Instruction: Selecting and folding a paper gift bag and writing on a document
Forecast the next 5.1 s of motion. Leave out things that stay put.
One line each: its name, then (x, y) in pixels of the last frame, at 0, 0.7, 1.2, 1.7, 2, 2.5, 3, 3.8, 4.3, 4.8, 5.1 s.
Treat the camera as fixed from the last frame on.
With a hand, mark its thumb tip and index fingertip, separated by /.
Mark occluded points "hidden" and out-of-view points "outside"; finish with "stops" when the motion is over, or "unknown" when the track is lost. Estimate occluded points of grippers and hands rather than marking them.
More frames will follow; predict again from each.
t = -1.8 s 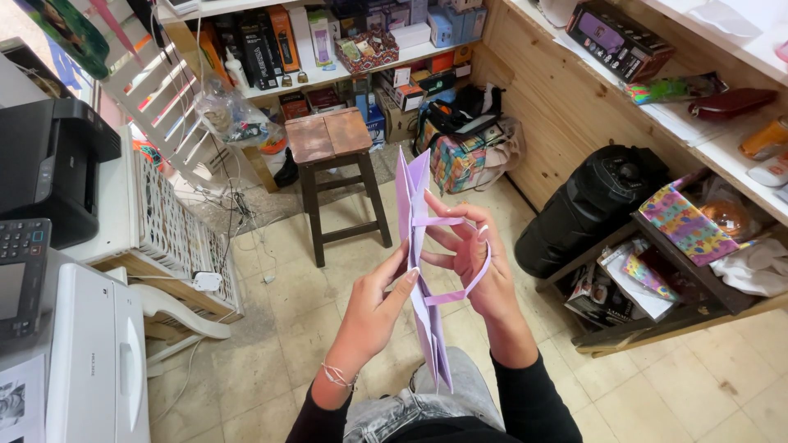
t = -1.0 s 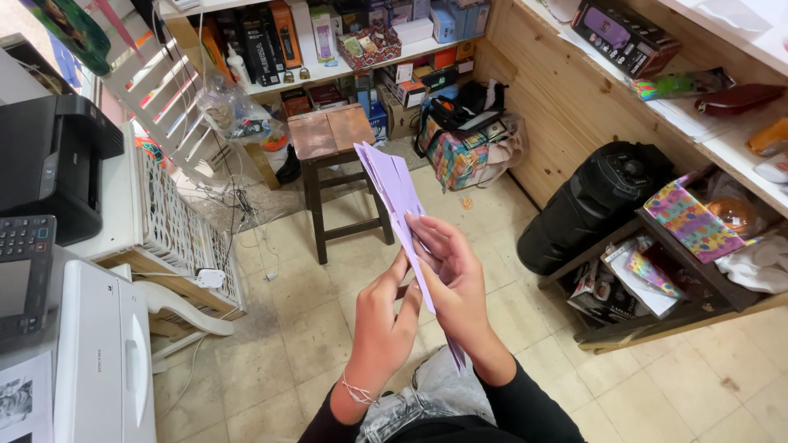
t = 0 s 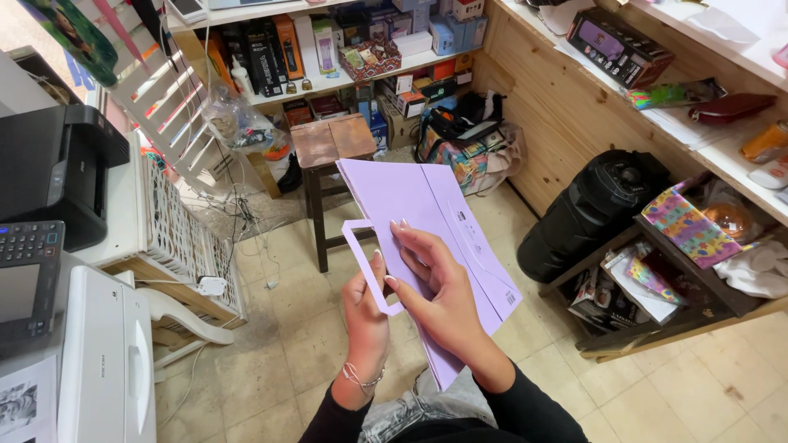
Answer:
lilac paper gift bag: (428, 252) (421, 248) (421, 252) (436, 275) (435, 276) (435, 279) (436, 280) (430, 293) (438, 298) (434, 297) (428, 294)
left hand: (379, 256)/(377, 294) (400, 268)/(404, 247) (385, 259)/(390, 240) (406, 273)/(420, 251) (401, 272)/(415, 251) (394, 270)/(408, 253) (391, 269)/(404, 253) (402, 277)/(414, 268) (411, 278)/(425, 269) (400, 277)/(412, 261) (401, 276)/(414, 263)
right hand: (391, 280)/(398, 236) (410, 270)/(418, 225) (455, 248)/(451, 226) (465, 264)/(464, 237) (469, 269)/(467, 256) (469, 263)/(473, 251) (475, 279)/(472, 262) (466, 349)/(410, 314) (454, 354)/(422, 319) (462, 354)/(432, 300) (447, 313)/(459, 305)

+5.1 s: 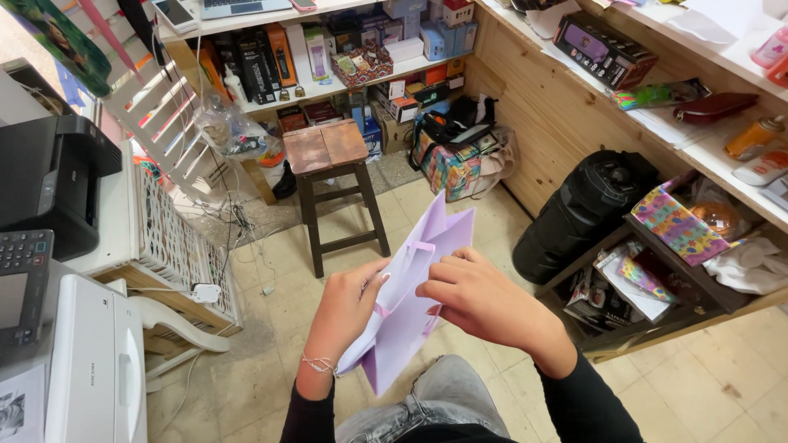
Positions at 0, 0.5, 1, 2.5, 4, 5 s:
lilac paper gift bag: (406, 293) (411, 298) (421, 305) (406, 277) (407, 291) (418, 318)
left hand: (381, 276)/(394, 262) (397, 289)/(411, 282) (406, 296)/(420, 276) (356, 281)/(384, 271) (391, 281)/(394, 274) (392, 285)/(393, 278)
right hand: (425, 311)/(436, 303) (424, 282)/(436, 293) (431, 266)/(427, 273) (456, 267)/(435, 269) (440, 274)/(433, 276) (453, 274)/(447, 256)

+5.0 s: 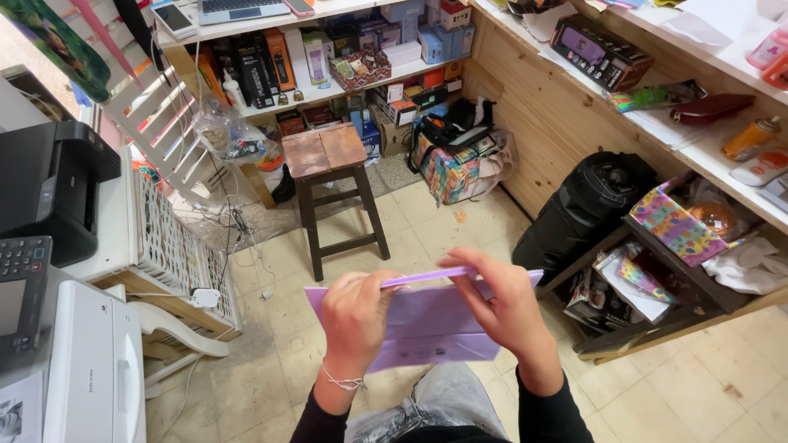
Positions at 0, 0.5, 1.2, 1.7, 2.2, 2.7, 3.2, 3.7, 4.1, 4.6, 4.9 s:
lilac paper gift bag: (421, 320) (418, 312) (408, 253) (429, 244) (434, 289) (433, 291) (445, 307) (450, 282) (428, 282) (419, 257) (421, 256)
left hand: (395, 287)/(396, 280) (391, 274)/(400, 274) (409, 267)/(377, 233) (385, 260)/(398, 229) (419, 289)/(436, 279) (421, 291)/(424, 285) (407, 281)/(423, 291) (451, 304)/(448, 289) (444, 295)/(447, 281) (337, 260)/(351, 252) (341, 259)/(354, 253)
right hand: (456, 275)/(449, 258) (452, 278)/(460, 256) (415, 289)/(411, 287) (433, 274)/(439, 236) (450, 279)/(454, 275) (461, 278)/(454, 274) (459, 267)/(455, 259) (464, 269)/(459, 244) (453, 273)/(454, 254) (507, 254)/(514, 244) (507, 255)/(516, 248)

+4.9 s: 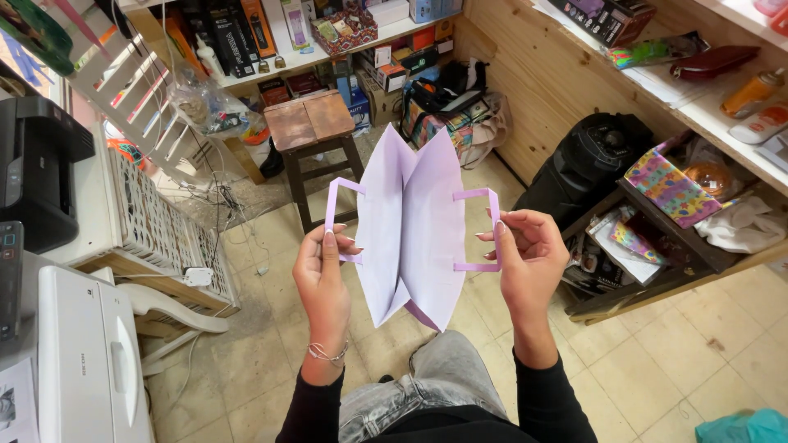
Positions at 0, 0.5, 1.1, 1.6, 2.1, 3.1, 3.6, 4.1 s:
lilac paper gift bag: (409, 229) (430, 224) (350, 235) (347, 241) (377, 209) (392, 214) (416, 209) (424, 212)
left hand: (325, 235)/(339, 229) (430, 262)/(438, 243) (416, 244)/(425, 245) (404, 246)/(418, 251) (378, 235)/(381, 227) (298, 228)/(290, 221) (357, 236)/(367, 229) (393, 243)/(344, 208)
right hand: (498, 225)/(508, 217) (439, 251)/(443, 256) (413, 270)/(436, 228) (405, 281)/(409, 275) (444, 245)/(442, 240) (485, 217)/(581, 195) (414, 253)/(433, 217) (426, 250)/(436, 211)

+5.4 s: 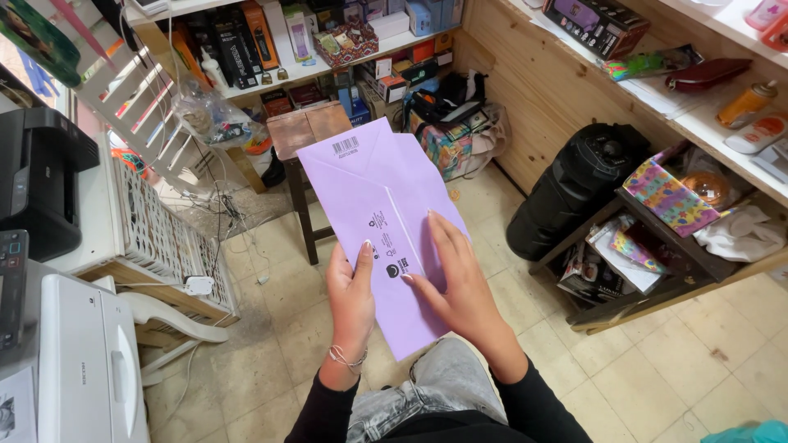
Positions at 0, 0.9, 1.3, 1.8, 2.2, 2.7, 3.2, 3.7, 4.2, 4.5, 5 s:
lilac paper gift bag: (388, 228) (388, 223) (409, 249) (404, 257) (412, 259) (420, 248) (412, 249) (403, 239) (404, 256) (417, 260) (422, 259)
left hand: (365, 244)/(365, 232) (395, 258)/(349, 224) (402, 266)/(375, 202) (384, 270)/(391, 253) (402, 259)/(411, 255) (363, 251)/(371, 242) (383, 251)/(393, 238) (374, 249)/(383, 239) (391, 256)/(401, 245) (404, 260)/(416, 252) (391, 274)/(401, 250)
right hand: (406, 278)/(429, 216) (422, 282)/(403, 232) (460, 263)/(425, 243) (444, 264)/(412, 259) (446, 266)/(414, 244) (452, 250)/(425, 239) (443, 255)/(416, 246) (466, 251)/(435, 230) (442, 260)/(419, 250) (443, 264)/(422, 248) (436, 271)/(418, 253)

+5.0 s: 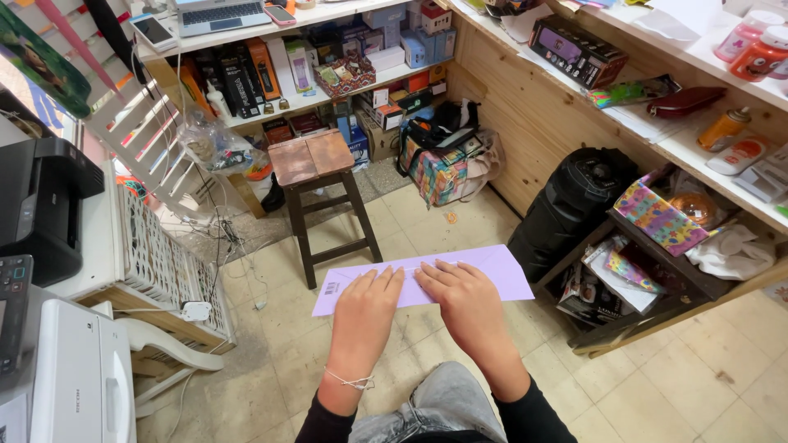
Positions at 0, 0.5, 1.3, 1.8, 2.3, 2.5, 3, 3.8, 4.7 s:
lilac paper gift bag: (419, 279) (402, 267) (410, 238) (418, 172) (420, 86) (408, 34) outside outside outside
left hand: (389, 294)/(398, 270) (379, 270)/(392, 257) (385, 239)/(397, 219) (400, 183)/(404, 168) (405, 79)/(411, 69) (394, 33)/(401, 24) outside outside outside
right hand: (433, 290)/(415, 273) (455, 287)/(431, 256) (450, 251)/(430, 231) (455, 174)/(429, 160) (446, 108)/(432, 83) (429, 45)/(422, 32) outside outside outside

